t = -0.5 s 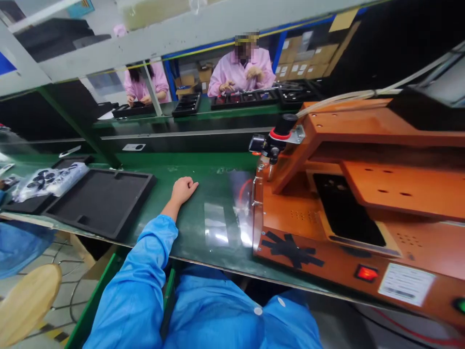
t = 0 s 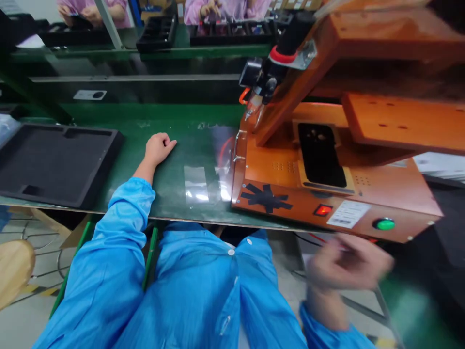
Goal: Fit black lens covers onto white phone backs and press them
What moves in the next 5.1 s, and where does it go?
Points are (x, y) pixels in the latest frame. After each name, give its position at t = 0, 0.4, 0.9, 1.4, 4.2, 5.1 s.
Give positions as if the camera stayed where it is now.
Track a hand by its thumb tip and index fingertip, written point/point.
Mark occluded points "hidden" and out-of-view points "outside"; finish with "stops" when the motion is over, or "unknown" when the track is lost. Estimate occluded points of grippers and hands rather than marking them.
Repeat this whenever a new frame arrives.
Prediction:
white phone back with round black camera: (90, 95) (90, 95) (90, 95) (90, 95) (131, 103) (140, 100)
left hand: (173, 142)/(166, 146) (188, 182)/(188, 183) (192, 193)/(193, 184) (190, 191)/(193, 190) (134, 112)/(129, 101) unknown
right hand: (336, 243)/(342, 235) (221, 226)/(217, 226) (198, 188)/(194, 187) (195, 188)/(196, 189) unknown

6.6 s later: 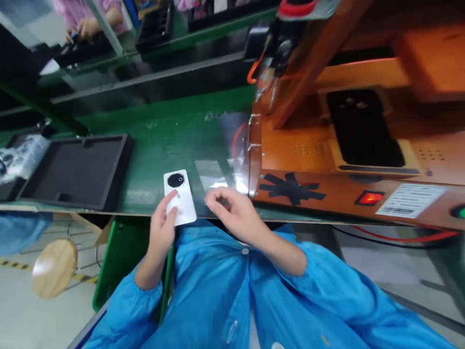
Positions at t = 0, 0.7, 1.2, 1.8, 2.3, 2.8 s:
white phone back with round black camera: (179, 197) (196, 202) (199, 202) stops
left hand: (174, 207)/(175, 191) (194, 230)/(182, 206) (196, 223)/(185, 206) stops
right hand: (209, 198)/(211, 204) (192, 179)/(195, 185) (190, 185)/(191, 189) (192, 184)/(193, 189) stops

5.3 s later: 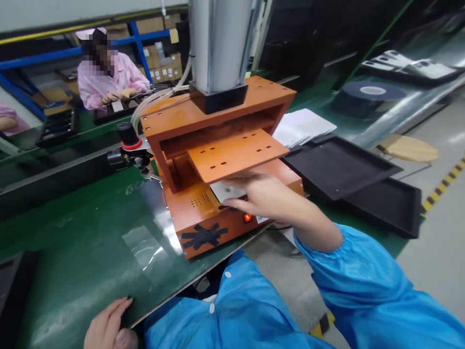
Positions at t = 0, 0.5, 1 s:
left hand: (124, 326)/(130, 302) (130, 325)/(131, 305) (114, 327)/(125, 305)

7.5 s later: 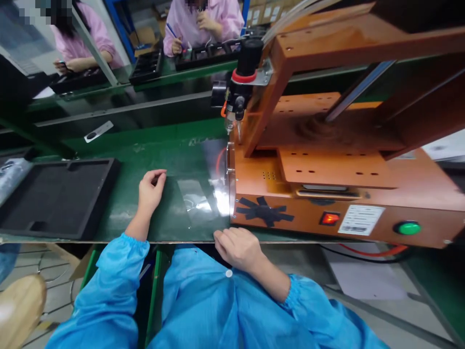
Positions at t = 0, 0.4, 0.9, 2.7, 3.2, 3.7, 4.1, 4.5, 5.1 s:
white phone back with round black camera: (99, 131) (99, 131) (99, 131) (99, 131) (115, 136) (157, 182) (182, 216) (185, 216) (188, 216)
left hand: (165, 173)/(165, 169) (184, 207)/(189, 186) (184, 195)/(184, 195) (142, 136)/(138, 129) (138, 126)/(131, 126) (145, 192)/(159, 174) (188, 238)/(183, 225) (183, 234)/(175, 218) (185, 234)/(177, 218)
right hand: (217, 235)/(217, 237) (187, 203)/(184, 193) (187, 191)/(182, 187) unknown

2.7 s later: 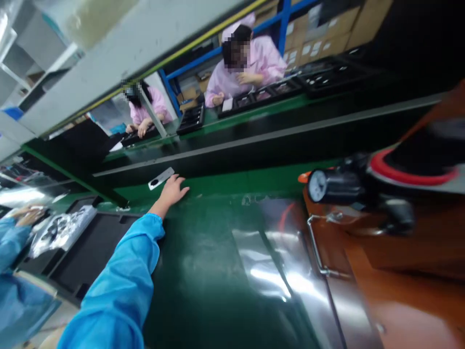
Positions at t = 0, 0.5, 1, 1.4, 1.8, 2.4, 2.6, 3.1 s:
white phone back with round black camera: (161, 178) (160, 179) (200, 264) (231, 348) (231, 334) (228, 329) stops
left hand: (186, 188)/(182, 179) (182, 174)/(175, 174) (191, 280)/(210, 257) outside outside/(233, 332) outside/(234, 332) stops

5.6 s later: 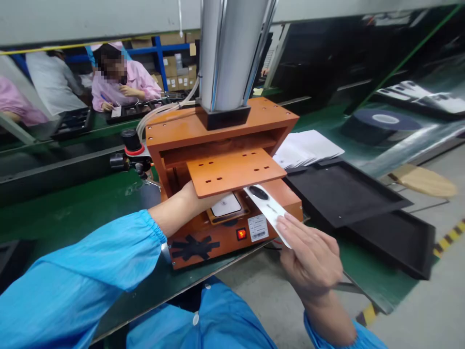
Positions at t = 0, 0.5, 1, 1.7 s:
white phone back with round black camera: hidden (223, 219) (194, 311) (203, 319)
white phone back with round black camera: (270, 211) (270, 207) (219, 205) (216, 191)
right hand: (292, 235)/(274, 227) (286, 227)/(270, 218) (224, 207)/(215, 200) (218, 213)/(221, 201)

